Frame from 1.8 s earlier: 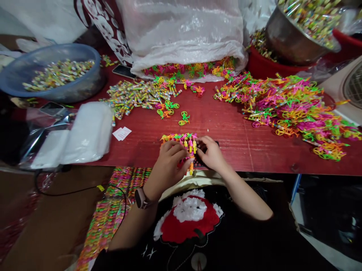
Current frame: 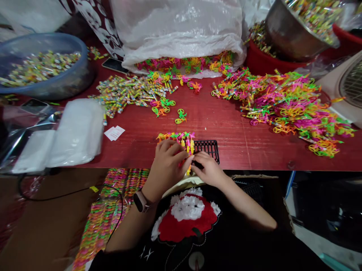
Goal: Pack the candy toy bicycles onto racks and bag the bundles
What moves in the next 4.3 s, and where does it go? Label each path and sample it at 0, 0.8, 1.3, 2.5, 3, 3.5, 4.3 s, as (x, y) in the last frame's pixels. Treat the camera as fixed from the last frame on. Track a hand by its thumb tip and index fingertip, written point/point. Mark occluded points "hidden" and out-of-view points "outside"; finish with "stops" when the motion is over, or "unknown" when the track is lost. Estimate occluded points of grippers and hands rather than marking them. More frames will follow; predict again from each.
black plastic rack with toy bicycles: (188, 152) (188, 146) (189, 147) (189, 147) (187, 147) stops
pink and yellow candy toy bicycle: hidden hidden (254, 124) (232, 149) (202, 154) (198, 153) (192, 157)
left hand: (191, 157)/(188, 159) (190, 152)/(190, 149) (191, 151)/(188, 153) (190, 150)/(186, 150) (188, 150)/(187, 150) (187, 149)/(187, 148) (190, 152)/(189, 146)
right hand: (192, 163)/(189, 162) (245, 138)/(245, 131) (251, 139)/(244, 132) (215, 151)/(218, 148) (197, 158)/(192, 157) (197, 157)/(190, 156) (194, 157)/(187, 155)

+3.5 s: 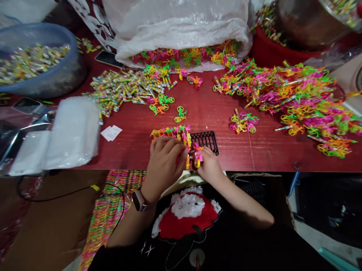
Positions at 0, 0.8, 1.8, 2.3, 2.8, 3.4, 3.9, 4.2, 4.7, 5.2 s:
black plastic rack with toy bicycles: (186, 145) (184, 147) (185, 157) (184, 154) (182, 151) (183, 150) (185, 153) (187, 155) (191, 155) (190, 153)
pink and yellow candy toy bicycle: (198, 156) (191, 160) (188, 168) hidden hidden hidden hidden hidden hidden hidden
green and pink candy toy bicycle: hidden hidden (234, 124) (206, 134) (201, 138) (193, 143) (195, 141) (196, 140) (195, 141) (198, 136)
left hand: (186, 152)/(186, 150) (189, 154)/(188, 148) (174, 161)/(175, 153) (191, 149)/(193, 130) (189, 149)/(192, 131) (189, 149)/(193, 130) (199, 136)/(198, 140) (197, 138)/(201, 136) (192, 149)/(197, 137) (193, 142)/(198, 131)
right hand: (198, 158)/(190, 157) (194, 158)/(187, 156) (237, 132)/(237, 126) (212, 140)/(211, 140) (195, 145)/(192, 142) (197, 145)/(193, 146) (195, 145)/(195, 146) (195, 146)/(193, 146) (207, 140)/(201, 137) (255, 136)/(252, 133)

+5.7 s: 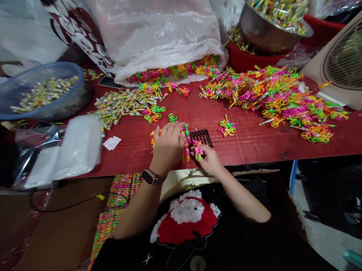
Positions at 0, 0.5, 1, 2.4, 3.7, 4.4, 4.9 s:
black plastic rack with toy bicycles: (182, 143) (183, 143) (183, 144) (175, 144) (177, 147) stops
green and pink candy toy bicycle: hidden hidden (229, 127) (189, 135) stops
yellow-wheeled candy toy bicycle: hidden hidden hidden (215, 132) (218, 133) (191, 153) (189, 159)
left hand: (183, 134)/(186, 124) (185, 134)/(186, 123) (192, 145)/(193, 143) (186, 149)/(185, 147) (189, 142)/(191, 132) (189, 140)/(191, 134) (192, 151)/(190, 150)
right hand: (192, 153)/(191, 150) (197, 156)/(189, 153) (231, 124)/(222, 120) (191, 142)/(186, 142) (224, 137)/(221, 137) (191, 158)/(189, 158) (190, 160)/(188, 159)

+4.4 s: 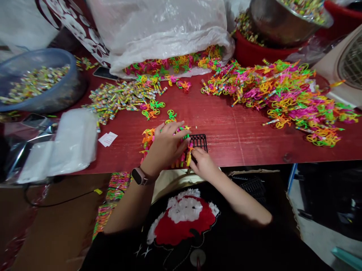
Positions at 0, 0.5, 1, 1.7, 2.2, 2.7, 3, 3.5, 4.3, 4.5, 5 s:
black plastic rack with toy bicycles: (175, 148) (175, 148) (174, 148) (176, 149) (179, 150) (174, 147) (172, 147) (172, 151) (171, 152) stops
yellow-wheeled candy toy bicycle: (189, 154) (188, 160) (187, 160) (183, 162) stops
orange and yellow candy toy bicycle: (279, 122) (279, 122) (279, 122) (286, 125) (227, 139) (197, 136) (190, 138) (184, 139) stops
green-wheeled candy toy bicycle: hidden hidden hidden hidden hidden hidden hidden hidden (221, 132) (224, 138) (217, 139)
left hand: (189, 140)/(191, 134) (191, 152)/(189, 152) (191, 151)/(188, 150) (191, 152)/(190, 152) (189, 146)/(190, 137) (188, 142)/(189, 124) (188, 142)/(187, 123) (187, 141)/(188, 127) (188, 136)/(189, 129) (180, 136)/(184, 132) (181, 133)/(178, 134)
right hand: (190, 158)/(188, 159) (189, 160)/(186, 159) (189, 158)/(185, 155) (272, 131)/(274, 128) (213, 148)/(213, 145) (194, 142)/(191, 143) (195, 145)/(190, 145) (227, 102)/(230, 96) (226, 135)/(226, 136) (229, 139)/(227, 138) (221, 144)/(220, 140)

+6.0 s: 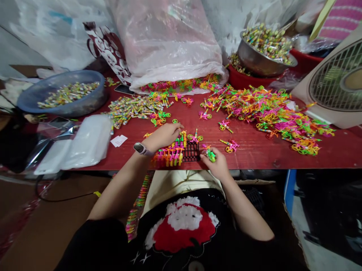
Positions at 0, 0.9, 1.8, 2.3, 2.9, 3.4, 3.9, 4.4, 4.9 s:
black plastic rack with toy bicycles: (171, 151) (168, 148) stops
green-wheeled candy toy bicycle: (209, 154) (184, 154) stops
pink and lime candy toy bicycle: (195, 138) (195, 138) (195, 138) (193, 136) (205, 137) (190, 140) (188, 141) (187, 139) (187, 139)
left hand: (181, 129)/(185, 129) (179, 149)/(181, 150) (184, 149)/(183, 150) (185, 150)/(183, 151) (185, 149)/(185, 150) (186, 148)/(185, 150) (186, 149)/(184, 150) (183, 150)/(184, 149) (186, 147)/(183, 149)
right hand: (201, 155)/(202, 153) (188, 157)/(184, 160) (187, 157)/(185, 160) (197, 146)/(190, 145) (197, 140)/(199, 139) (192, 145)/(187, 145) (191, 144)/(189, 146) (207, 138)/(206, 135) (217, 150)/(226, 153)

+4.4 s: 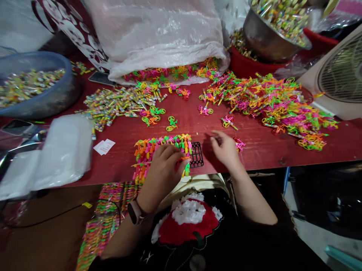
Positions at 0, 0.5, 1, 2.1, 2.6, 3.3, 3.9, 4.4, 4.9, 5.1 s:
pink and yellow candy toy bicycle: (239, 145) (233, 146) (218, 145) (199, 157) (193, 159) (193, 163) (194, 159) (191, 167) stops
pink, red and yellow candy toy bicycle: (228, 121) (228, 121) (228, 121) (228, 121) (228, 121) (228, 121) (228, 121) (227, 122) (198, 141) (199, 146)
left hand: (187, 160)/(187, 159) (189, 156)/(186, 158) (187, 158)/(186, 156) (188, 157)/(187, 156) (188, 156)/(187, 156) (196, 156)/(195, 157) (195, 153)/(192, 156) (192, 158)/(193, 159) (190, 163)/(190, 164) (190, 162)/(191, 164)
right hand: (211, 140)/(209, 136) (223, 153)/(233, 154) (217, 156)/(226, 154) (194, 161)/(192, 158) (198, 164)/(192, 162) (195, 163)/(189, 161) (194, 161)/(191, 163) (230, 125)/(232, 128) (191, 147)/(192, 145) (193, 149)/(189, 148)

